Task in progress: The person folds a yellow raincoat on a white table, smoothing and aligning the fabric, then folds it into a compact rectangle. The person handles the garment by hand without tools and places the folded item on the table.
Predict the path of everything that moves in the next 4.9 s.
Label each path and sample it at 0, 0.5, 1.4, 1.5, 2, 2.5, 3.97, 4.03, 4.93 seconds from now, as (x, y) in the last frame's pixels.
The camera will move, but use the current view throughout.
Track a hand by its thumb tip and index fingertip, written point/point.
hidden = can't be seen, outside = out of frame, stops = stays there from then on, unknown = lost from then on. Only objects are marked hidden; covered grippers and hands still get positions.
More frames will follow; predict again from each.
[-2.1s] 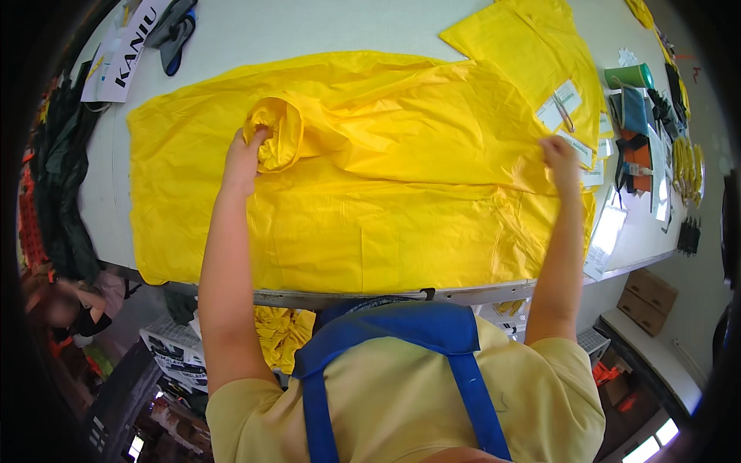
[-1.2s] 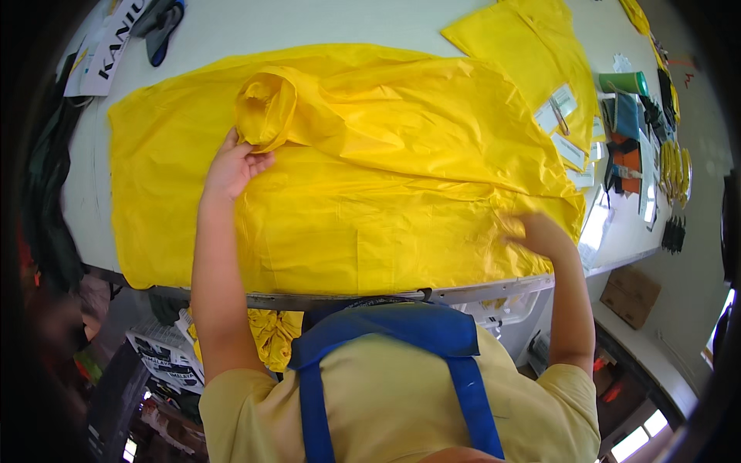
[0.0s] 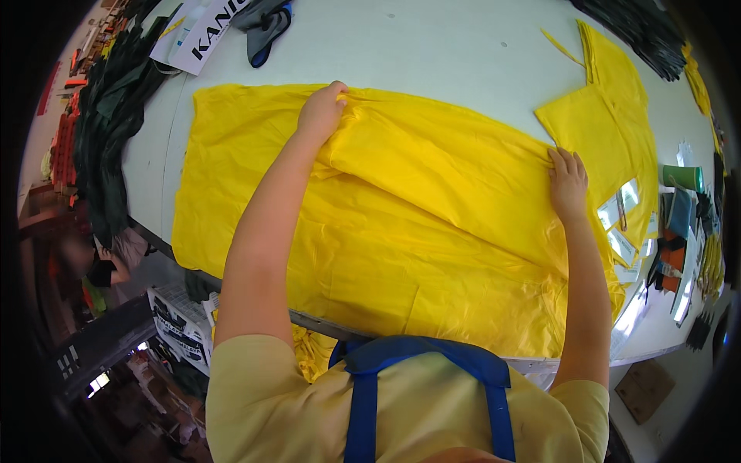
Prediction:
yellow raincoat: (388, 214) (373, 252) (421, 275) (400, 263) (348, 252) (308, 251) (348, 248) (334, 263) (504, 261)
left hand: (344, 100)/(344, 82) (294, 157)/(299, 152) (333, 274)/(323, 249) (340, 273)/(331, 247) (223, 249)/(206, 235) (177, 234)/(172, 226) (201, 244)/(205, 230) (184, 247)/(186, 230) (517, 352)/(534, 337)
right hand: (550, 172)/(553, 149) (596, 256)/(601, 240) (604, 284)/(608, 272) (601, 295)/(604, 280) (433, 299)/(440, 274) unknown

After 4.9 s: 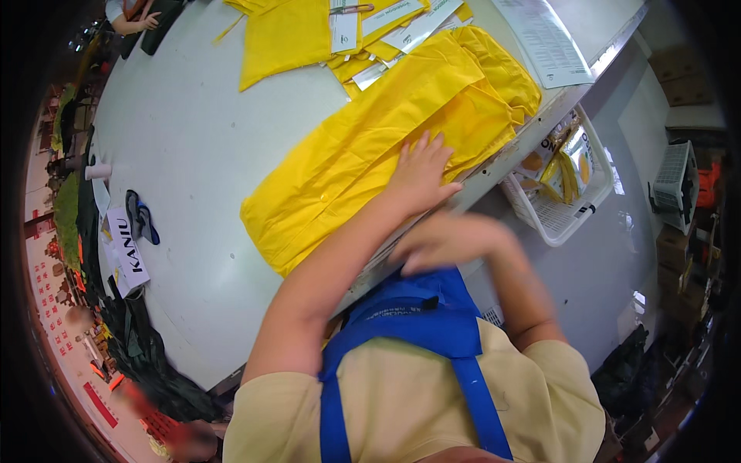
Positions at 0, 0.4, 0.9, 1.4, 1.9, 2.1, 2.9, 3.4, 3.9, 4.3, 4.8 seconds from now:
yellow raincoat: (388, 145) (390, 160) (388, 165) (390, 169) (402, 170) (398, 171) (403, 190) (384, 178) (436, 141) (442, 119) (437, 123)
left hand: (450, 182)/(447, 154) (316, 283)/(276, 266) (304, 286)/(290, 263) (311, 288)/(288, 266) (259, 199)/(255, 203) (263, 200)/(259, 201) (312, 223)/(289, 196) (274, 246)/(259, 244) (406, 79)/(398, 63) (423, 150)/(388, 115) (404, 171)/(383, 158)
right hand: (412, 272)/(400, 261) (491, 99)/(501, 78) (488, 78)/(487, 77) (498, 72)/(500, 63) (504, 64)/(514, 60) (496, 69)/(502, 58) (452, 96)/(448, 67) (399, 123)/(403, 93) (390, 138)/(369, 134) (398, 133)/(379, 124) (463, 224)/(448, 212)

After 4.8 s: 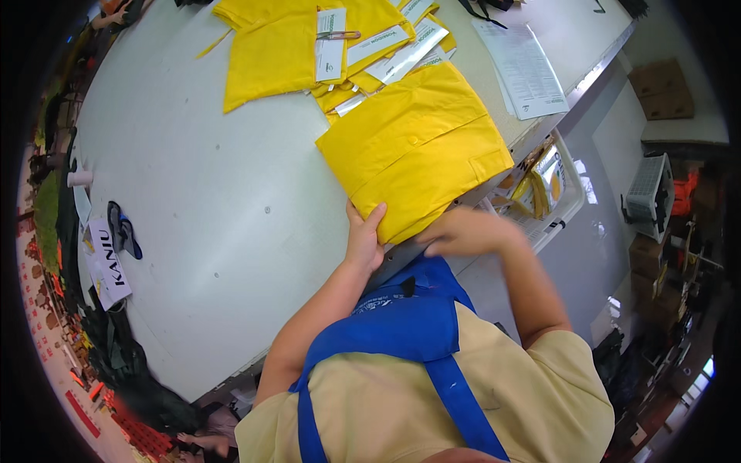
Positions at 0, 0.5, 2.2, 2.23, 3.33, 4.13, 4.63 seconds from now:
yellow raincoat: (415, 150) (356, 183) (394, 184) (397, 184) (360, 201) (370, 246) (356, 248)
yellow storage pouch: hidden hidden hidden hidden (291, 239) (257, 217) (247, 208)
left hand: (383, 204)/(363, 187) (306, 258)/(323, 227) (336, 118)/(331, 111) (344, 110)/(341, 106) (318, 279)/(302, 269) (325, 261)/(325, 239) (315, 234)/(310, 224)
right hand: (435, 254)/(421, 242) (426, 196)/(432, 190) (415, 216)/(411, 172) (419, 218)/(414, 173) (383, 220)/(378, 177) (366, 243)/(366, 191) (341, 234)/(346, 181)

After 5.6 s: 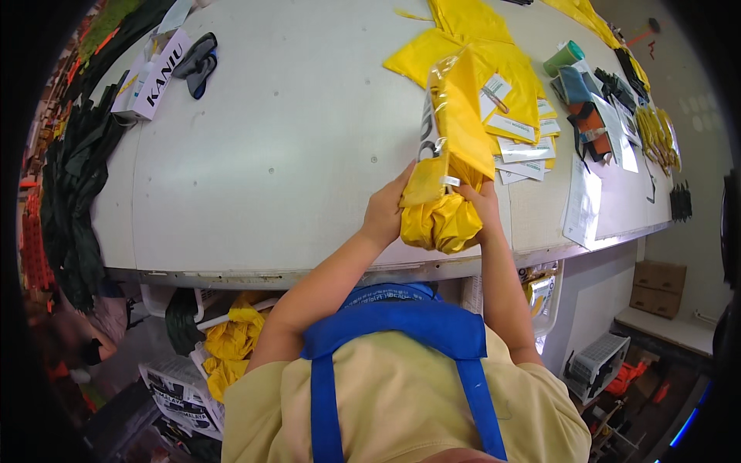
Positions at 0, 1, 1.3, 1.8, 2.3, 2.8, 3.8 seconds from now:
yellow raincoat: (442, 208) (420, 222) (423, 220) (416, 217) (412, 213) (349, 196) (384, 228)
yellow storage pouch: (454, 133) (412, 160) (416, 161) (403, 159) (397, 154) (400, 168) (421, 240)
left hand: (417, 195)/(417, 165) (416, 222)/(413, 193) (409, 228)/(401, 197) (399, 222)/(382, 198) (399, 225)/(384, 196) (323, 191)/(316, 180) (363, 210)/(362, 208)
right hand: (460, 184)/(469, 162) (412, 193)/(413, 165) (421, 188)/(427, 163) (404, 183)/(404, 156) (393, 206)/(385, 176) (358, 261)/(357, 223) (375, 204)/(369, 184)

